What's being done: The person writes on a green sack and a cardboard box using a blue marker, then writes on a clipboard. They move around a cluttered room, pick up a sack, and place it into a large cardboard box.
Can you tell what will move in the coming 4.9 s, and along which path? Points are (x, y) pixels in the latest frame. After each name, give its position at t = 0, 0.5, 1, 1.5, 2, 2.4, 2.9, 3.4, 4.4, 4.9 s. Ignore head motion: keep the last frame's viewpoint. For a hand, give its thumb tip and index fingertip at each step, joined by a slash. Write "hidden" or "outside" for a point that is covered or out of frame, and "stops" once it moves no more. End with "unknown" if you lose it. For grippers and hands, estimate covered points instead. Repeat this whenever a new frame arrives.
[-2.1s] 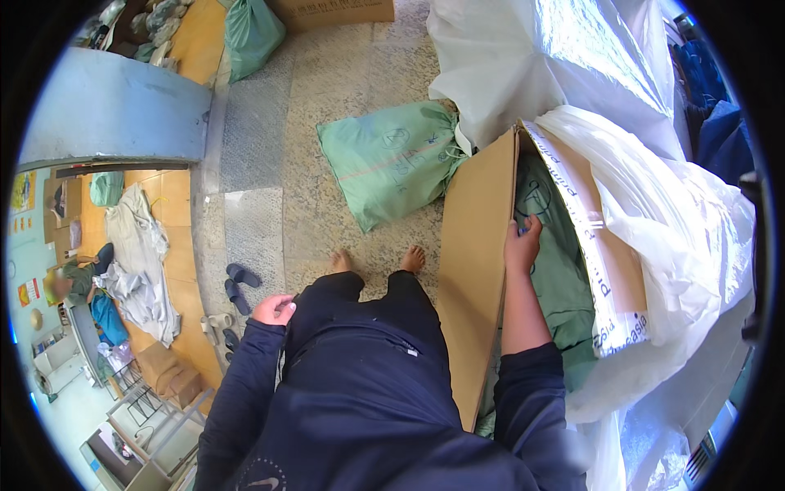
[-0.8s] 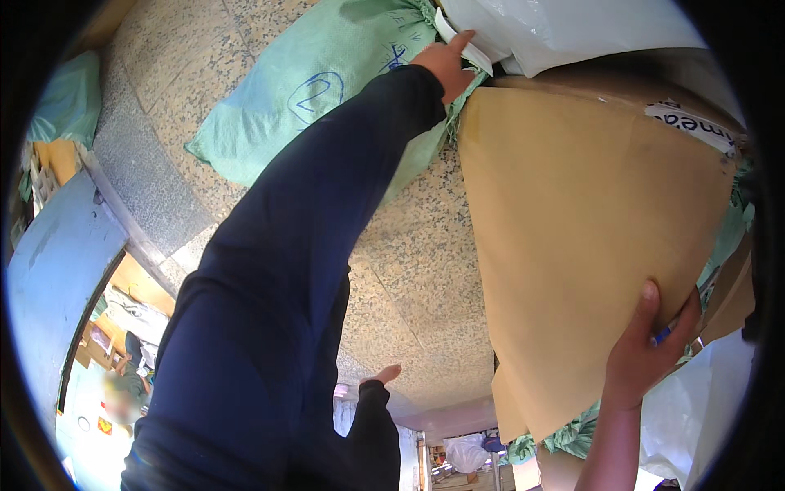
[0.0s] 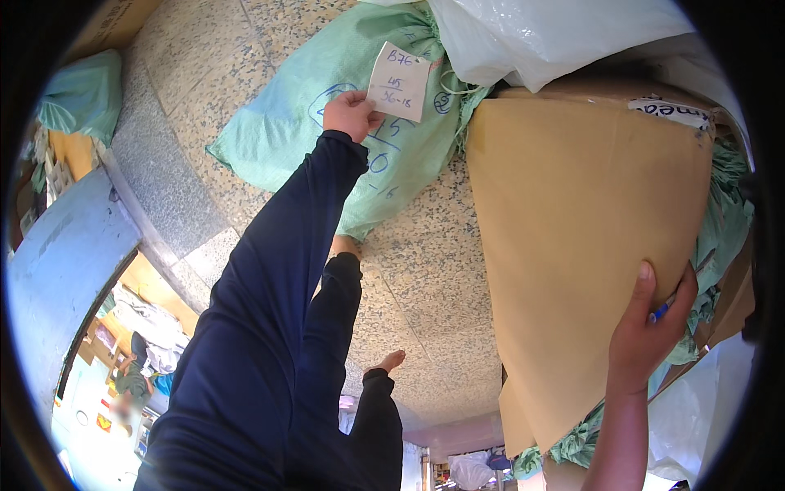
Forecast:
white paper tag: (399, 81) (386, 66) stops
blue marker: hidden hidden hidden hidden hidden hidden hidden (244, 454) (238, 396) (408, 257)
thin blue ballpoint pen: (661, 311) (668, 310) (665, 309) (658, 300) (656, 269) (669, 267) (526, 361) (494, 412) (169, 350) (282, 373)
left hand: (371, 101)/(370, 97) (347, 76)/(334, 67) (377, 198)/(372, 150) (349, 246)/(336, 238) (334, 375)/(325, 348) (289, 411)/(294, 404) (307, 407)/(307, 405) (232, 458)/(222, 449) (143, 336)/(158, 339) (285, 357)/(280, 360)
right hand: (651, 267)/(676, 254) (654, 268)/(679, 254) (651, 266)/(678, 251) (644, 262)/(672, 248) (633, 246)/(664, 234) (634, 248)/(677, 230) (513, 364)/(511, 350) (490, 419)/(486, 397) (244, 413)/(249, 397) (397, 281)/(399, 270)

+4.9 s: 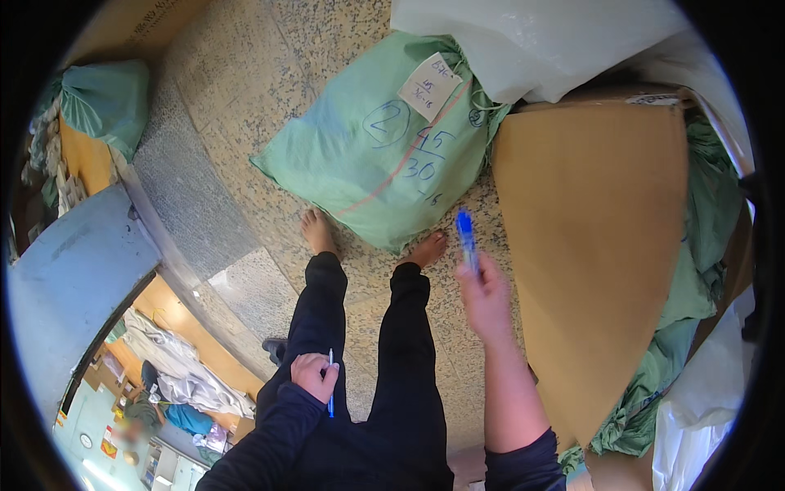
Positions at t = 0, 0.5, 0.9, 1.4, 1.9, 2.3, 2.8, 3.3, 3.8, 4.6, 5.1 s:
blue marker: (469, 244) (474, 189) (457, 180) (464, 180) (459, 221) (448, 217) (531, 382) hidden hidden outside (159, 397)
thin blue ballpoint pen: (331, 383) (324, 376) (322, 375) (318, 373) (320, 371) (323, 369) (311, 323) (148, 261) (115, 277) (123, 413) (133, 374)
right hand: (461, 267)/(460, 258) (458, 175)/(463, 174) (439, 171)/(444, 168) (444, 170)/(451, 167) (441, 209)/(445, 209) (427, 208)/(433, 206) (554, 374)/(523, 377) unknown

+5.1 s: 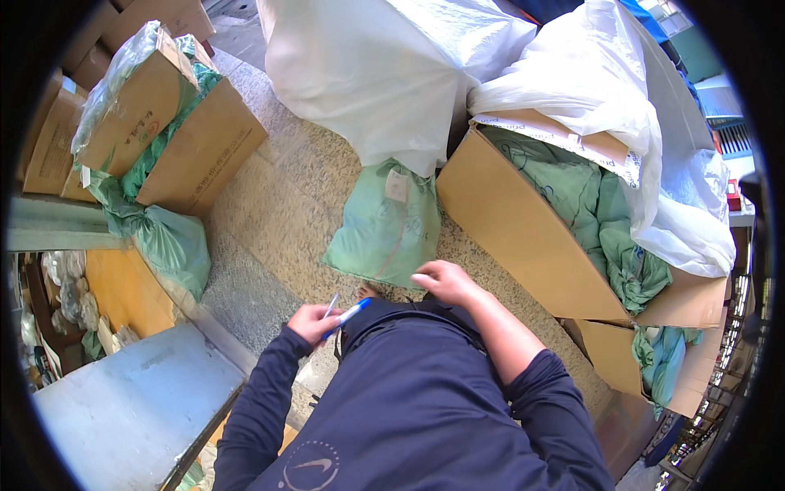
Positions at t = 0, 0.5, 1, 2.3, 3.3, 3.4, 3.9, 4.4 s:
thin blue ballpoint pen: (330, 308) (337, 328) (344, 326) (509, 229) hidden hidden hidden hidden
left hand: (340, 319)/(345, 318) (342, 336)/(337, 335) (350, 334)/(353, 331) (465, 372)/(460, 372) (556, 410)/(556, 406) (561, 400)/(562, 397) (511, 461)/(512, 457) (513, 440)/(515, 435)
right hand: (415, 280)/(420, 275) (484, 310)/(477, 324) (489, 317)/(486, 326) (516, 236)/(505, 232) (481, 437)/(472, 433) (470, 423)/(463, 404) (427, 423)/(424, 410) outside

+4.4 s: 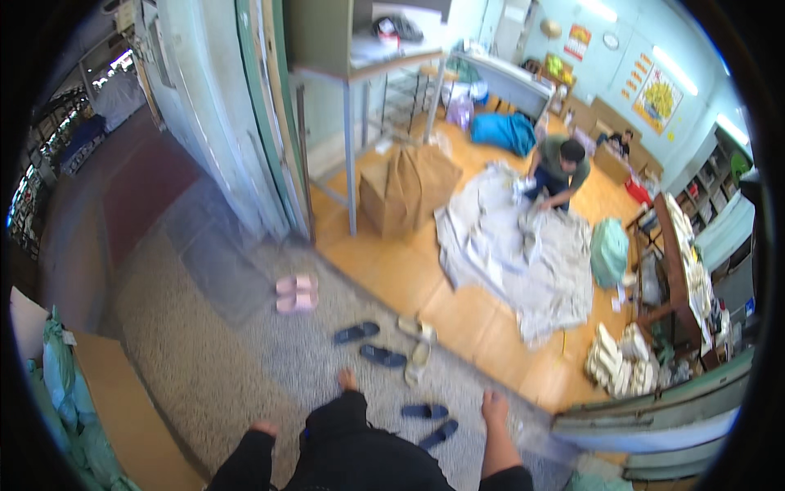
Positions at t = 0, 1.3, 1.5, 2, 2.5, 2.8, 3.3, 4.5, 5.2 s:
thin blue ballpoint pen: hidden (460, 197) (455, 142) (384, 35) (362, 41) (362, 41) (360, 40) stops
left hand: (276, 430)/(271, 428) (355, 210)/(347, 206) (346, 130)/(333, 121) (358, 85)/(328, 72) stops
right hand: (486, 391)/(486, 396) (454, 198)/(455, 201) (442, 144)/(439, 149) (375, 36)/(372, 38) (354, 44)/(352, 46) (353, 44)/(352, 46) (352, 42)/(350, 44) (349, 50)/(348, 52) (349, 50)/(349, 52)

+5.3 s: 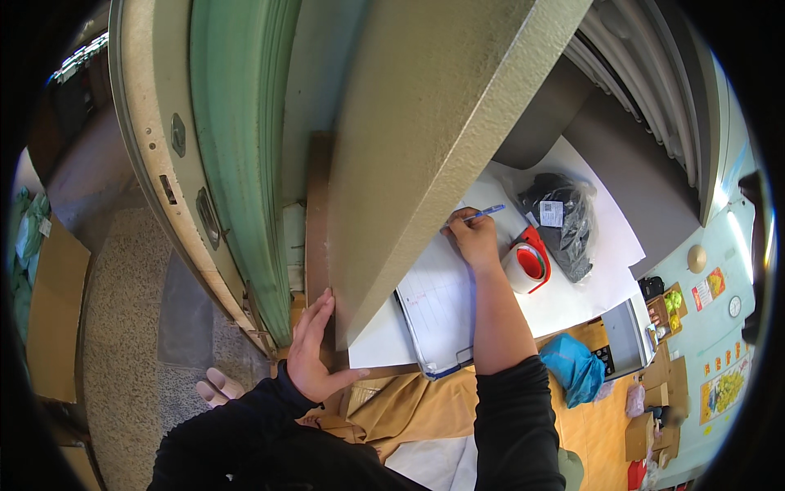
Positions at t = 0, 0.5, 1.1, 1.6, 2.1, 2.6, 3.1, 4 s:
thin blue ballpoint pen: (475, 215) (478, 215) (456, 223) (540, 392) (384, 468) hidden hidden hidden
right hand: (451, 218)/(448, 220) (455, 217)/(451, 219) (451, 218)/(452, 209) (538, 400)/(529, 366) (362, 461)/(366, 450) (362, 447)/(367, 439) outside outside

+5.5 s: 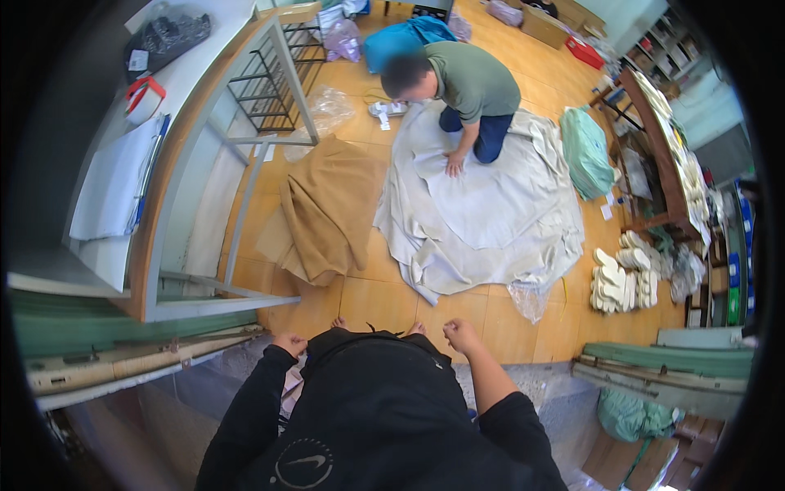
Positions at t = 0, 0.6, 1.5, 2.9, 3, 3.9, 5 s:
left hand: (305, 342)/(303, 345) (323, 375)/(317, 374) (278, 349)/(277, 355) (325, 331)/(316, 341) (354, 344)/(356, 358) (369, 352)/(369, 362) (287, 313)/(272, 307)
right hand: (444, 327)/(446, 327) (476, 327)/(477, 330) (408, 295)/(412, 296) (409, 261)/(409, 262) (413, 250)/(421, 255) (379, 208)/(383, 208) (314, 280)/(308, 270)

